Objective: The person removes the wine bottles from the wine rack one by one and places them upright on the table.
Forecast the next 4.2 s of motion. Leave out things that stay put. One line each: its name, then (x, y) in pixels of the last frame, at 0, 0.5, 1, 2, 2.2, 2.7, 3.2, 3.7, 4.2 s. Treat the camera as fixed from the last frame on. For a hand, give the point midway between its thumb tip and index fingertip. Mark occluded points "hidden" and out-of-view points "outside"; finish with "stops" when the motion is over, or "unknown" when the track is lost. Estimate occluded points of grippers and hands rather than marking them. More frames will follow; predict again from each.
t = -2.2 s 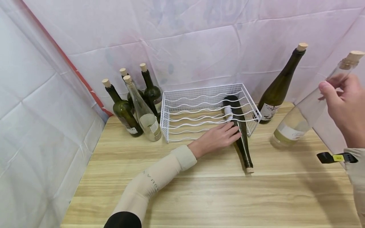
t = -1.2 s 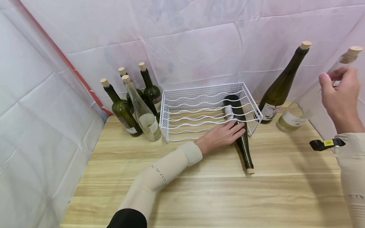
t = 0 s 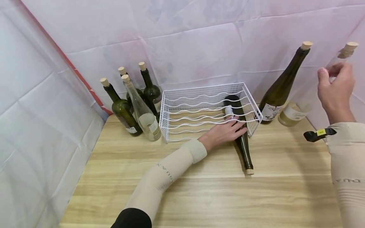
tall dark green wine bottle with white and gold label: (240, 131) (240, 131) (240, 131) (241, 133) (242, 134) (242, 136) (242, 136) (237, 137) (234, 139)
left hand: (249, 128) (250, 129) (253, 132) (255, 136) (255, 137) (257, 139) (257, 140) (251, 139) (247, 141)
right hand: (338, 65) (336, 67) (336, 67) (334, 67) (334, 68) (335, 68) (354, 69) (336, 84) (298, 97)

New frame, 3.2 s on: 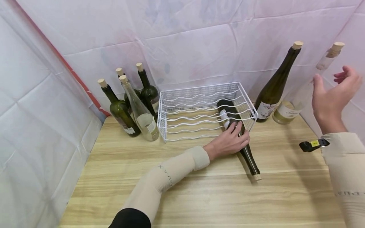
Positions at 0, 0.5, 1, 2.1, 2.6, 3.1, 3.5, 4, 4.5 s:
tall dark green wine bottle with white and gold label: (238, 134) (233, 135) (230, 137) (238, 142) (240, 143) (244, 143) (248, 144) (253, 145) (252, 135)
left hand: (252, 137) (247, 137) (243, 138) (251, 142) (254, 142) (255, 141) (258, 141) (260, 139) (263, 134)
right hand: (343, 68) (326, 82) (291, 95) (274, 111) (266, 119) (261, 126) (261, 130) (254, 135) unknown

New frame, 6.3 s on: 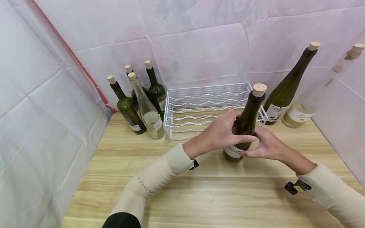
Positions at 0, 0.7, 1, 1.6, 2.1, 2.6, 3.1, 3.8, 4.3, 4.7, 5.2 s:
tall dark green wine bottle with white and gold label: (244, 127) (251, 123) (254, 122) (262, 120) (272, 116) (284, 115) (295, 112) (298, 111) (294, 110) stops
left hand: (257, 131) (248, 126) (240, 126) (222, 121) (207, 119) (202, 119) (205, 123) stops
right hand: (247, 143) (254, 141) (258, 142) (265, 139) (274, 136) (285, 136) (293, 132) (297, 129) (294, 126) stops

